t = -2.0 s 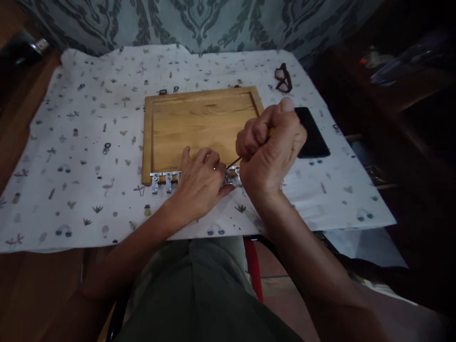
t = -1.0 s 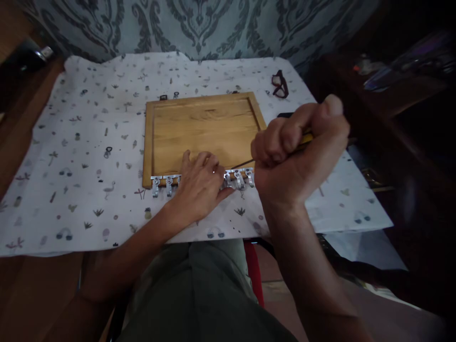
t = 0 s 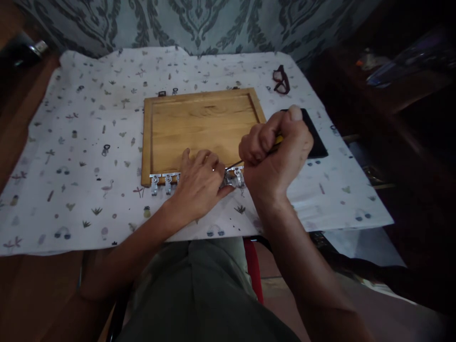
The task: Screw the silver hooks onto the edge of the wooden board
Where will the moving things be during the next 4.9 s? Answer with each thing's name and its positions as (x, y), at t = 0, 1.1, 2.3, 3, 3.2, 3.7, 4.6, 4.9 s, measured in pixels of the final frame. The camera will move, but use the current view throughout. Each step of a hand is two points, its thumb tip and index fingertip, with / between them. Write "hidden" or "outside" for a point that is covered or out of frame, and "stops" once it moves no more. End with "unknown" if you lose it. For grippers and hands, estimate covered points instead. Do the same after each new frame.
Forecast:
yellow and black screwdriver: (258, 151) (249, 151) (255, 149) (270, 151) (262, 151) (257, 151) (247, 147) (244, 155)
right hand: (305, 79)/(275, 152) (292, 76)/(262, 144) (323, 63)/(276, 143) (331, 73)/(295, 148) (289, 92)/(285, 148) (313, 71)/(279, 143) (247, 93)/(244, 135) (239, 115)/(237, 153)

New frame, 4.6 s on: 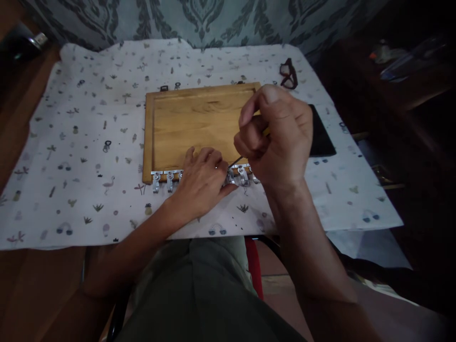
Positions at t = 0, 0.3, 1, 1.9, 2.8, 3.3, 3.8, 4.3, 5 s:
yellow and black screwdriver: (254, 143) (251, 152) (266, 149) (271, 149) (254, 147) (256, 145) (259, 142) (260, 143) (292, 141)
right hand: (256, 83)/(252, 130) (247, 108)/(243, 149) (302, 59)/(268, 134) (333, 52)/(268, 134) (249, 96)/(255, 148) (297, 55)/(266, 151) unknown

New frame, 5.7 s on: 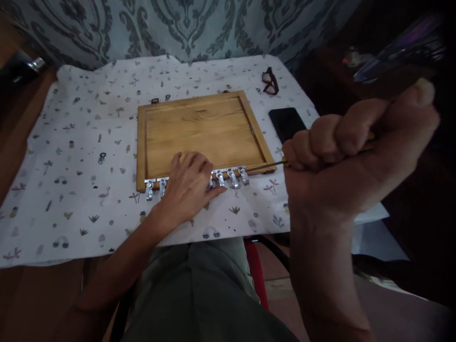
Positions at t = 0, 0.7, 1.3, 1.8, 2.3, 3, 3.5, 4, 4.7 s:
yellow and black screwdriver: (306, 157) (216, 244) (130, 174) (107, 143) (120, 139) (121, 140) (114, 136) (148, 129) (289, 113)
left hand: (223, 186)/(210, 174) (207, 252)/(208, 253) (120, 194)/(128, 194) (103, 154)/(109, 159) (115, 147)/(116, 151) (118, 148)/(119, 150) (119, 148)/(113, 145) (129, 142)/(131, 150) unknown
right hand: (406, 57)/(362, 155) (250, 201)/(243, 239) (285, 218)/(264, 219) (317, 200)/(294, 200) (304, 175)/(289, 178) (289, 166)/(280, 171) (298, 166)/(285, 177) (260, 156)/(243, 151) (335, 113)/(327, 116)

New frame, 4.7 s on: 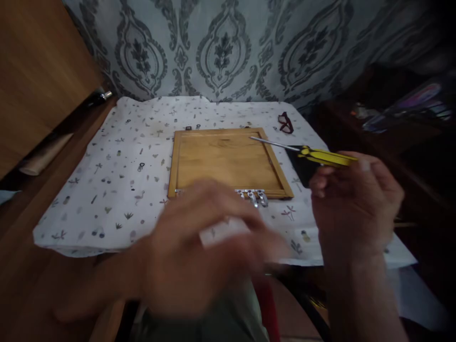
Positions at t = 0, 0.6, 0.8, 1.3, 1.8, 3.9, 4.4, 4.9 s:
yellow and black screwdriver: (310, 153) (342, 187) (347, 198) (322, 194) (317, 195) hidden (323, 183) (321, 179)
right hand: (344, 159)/(339, 159) (418, 186)/(387, 195) (424, 186)/(383, 194) (363, 182)/(344, 186) (352, 188)/(339, 191) unknown

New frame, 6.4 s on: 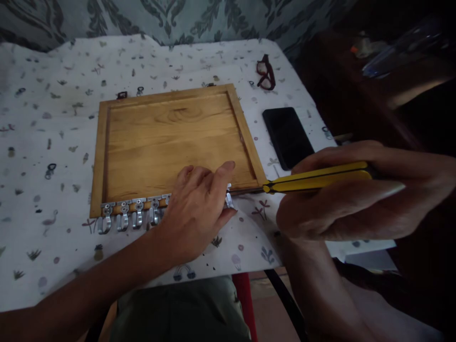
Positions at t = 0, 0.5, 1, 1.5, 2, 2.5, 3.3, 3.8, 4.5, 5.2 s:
yellow and black screwdriver: (289, 183) (279, 181) (249, 170) (251, 174) (257, 181) (262, 191) hidden (260, 193) (261, 195) (261, 197)
left hand: (224, 202)/(233, 168) (227, 203)/(234, 168) (228, 203)/(233, 170) (227, 203)/(232, 172) (227, 202)/(233, 168) (228, 203)/(231, 172) (227, 203)/(230, 171) (227, 204)/(231, 172) (230, 204)/(230, 182) (228, 205)/(229, 172)
right hand: (376, 184)/(297, 163) (341, 180)/(283, 160) (269, 152)/(254, 137) (287, 159)/(273, 146) unknown

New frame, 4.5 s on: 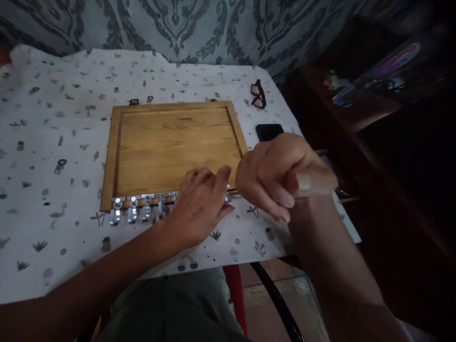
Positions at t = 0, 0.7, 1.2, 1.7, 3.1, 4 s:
yellow and black screwdriver: (261, 185) (261, 187) (253, 191) (246, 181) (255, 197) (258, 197)

